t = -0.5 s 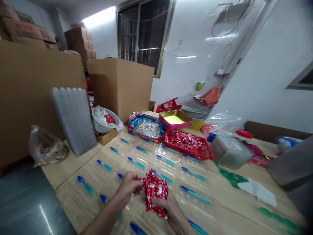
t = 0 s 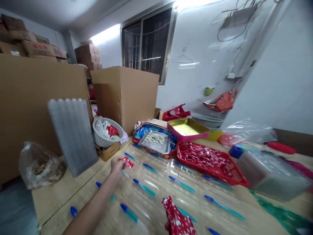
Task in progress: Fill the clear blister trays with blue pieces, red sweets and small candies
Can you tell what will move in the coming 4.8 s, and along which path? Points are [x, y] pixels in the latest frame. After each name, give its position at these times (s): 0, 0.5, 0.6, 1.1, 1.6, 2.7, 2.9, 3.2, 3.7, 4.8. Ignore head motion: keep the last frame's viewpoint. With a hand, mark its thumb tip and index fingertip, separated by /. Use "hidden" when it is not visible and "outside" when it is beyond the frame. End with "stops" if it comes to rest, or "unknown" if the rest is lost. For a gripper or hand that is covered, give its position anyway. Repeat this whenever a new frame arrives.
bunch of red sweet packets: outside [184, 221] [185, 219] [192, 224] [203, 229] outside outside outside outside outside
red sweet packet: [129, 163] [138, 154] stops
red sweet packet: hidden hidden hidden [167, 194] [160, 166] stops
left hand: [128, 160]/[125, 160] [142, 156]/[141, 155] [153, 167]/[151, 168] [168, 181]/[164, 182] [162, 164]/[160, 163] [203, 187]/[200, 187] outside outside/[244, 231] [237, 198]/[229, 191] outside/[251, 230]

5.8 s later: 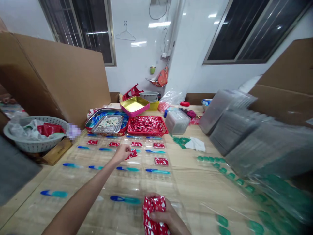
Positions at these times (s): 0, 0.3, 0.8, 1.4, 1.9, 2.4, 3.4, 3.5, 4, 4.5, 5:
bunch of red sweet packets: [155, 215] [158, 207] [146, 208] [138, 201] [135, 207] [140, 197] [174, 185] [183, 185] [184, 191] [186, 196] [204, 231]
red sweet packet: [132, 154] [135, 158] [133, 160] stops
red sweet packet: hidden hidden hidden hidden hidden [126, 197] [127, 179] [129, 181] [134, 183] [129, 184] [129, 184]
red sweet packet: hidden hidden hidden hidden hidden hidden [158, 177] [165, 176] [167, 186] [165, 189] [165, 189]
left hand: [129, 154]/[131, 154] [137, 160]/[139, 160] [133, 194]/[133, 193] [102, 157]/[102, 157] [126, 204]/[125, 205] [124, 190]/[121, 191] [122, 174]/[121, 176] [122, 176]/[123, 179] [134, 181]/[134, 184] [151, 193]/[152, 194] [166, 214]/[165, 213]
right hand: [152, 218]/[148, 198] [154, 208]/[152, 191] [141, 209]/[140, 192] [132, 199]/[133, 185] [129, 204]/[132, 190] [133, 197]/[135, 184] [165, 181]/[169, 176] [173, 181]/[177, 176] [176, 188]/[179, 182] [176, 192]/[179, 187] [192, 219]/[190, 211]

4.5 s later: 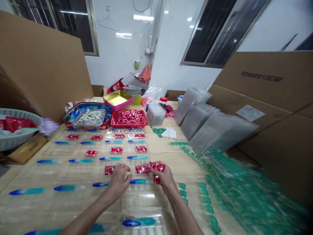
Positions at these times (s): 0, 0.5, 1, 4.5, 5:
bunch of red sweet packets: [157, 171] [167, 191] [171, 223] hidden hidden
red sweet packet: hidden [148, 187] [149, 202] hidden hidden
left hand: [130, 174]/[131, 174] [141, 186]/[141, 186] [139, 196]/[140, 189] unknown
right hand: [150, 170]/[153, 166] [159, 185]/[160, 181] [166, 202]/[157, 203] unknown

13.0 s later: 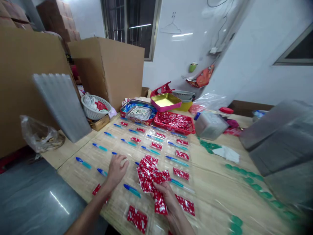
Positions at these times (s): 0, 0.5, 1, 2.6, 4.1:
large bunch of red sweet packets: [153, 181] [154, 186] [158, 182] [135, 183] [137, 180]
red sweet packet: hidden [142, 158] hidden [129, 150] [129, 150]
left hand: [127, 161]/[128, 160] [138, 154]/[136, 156] unknown
right hand: [152, 182]/[155, 182] [152, 181]/[153, 180] [157, 178]/[161, 182] [133, 182]/[137, 174] [135, 178]/[137, 172]

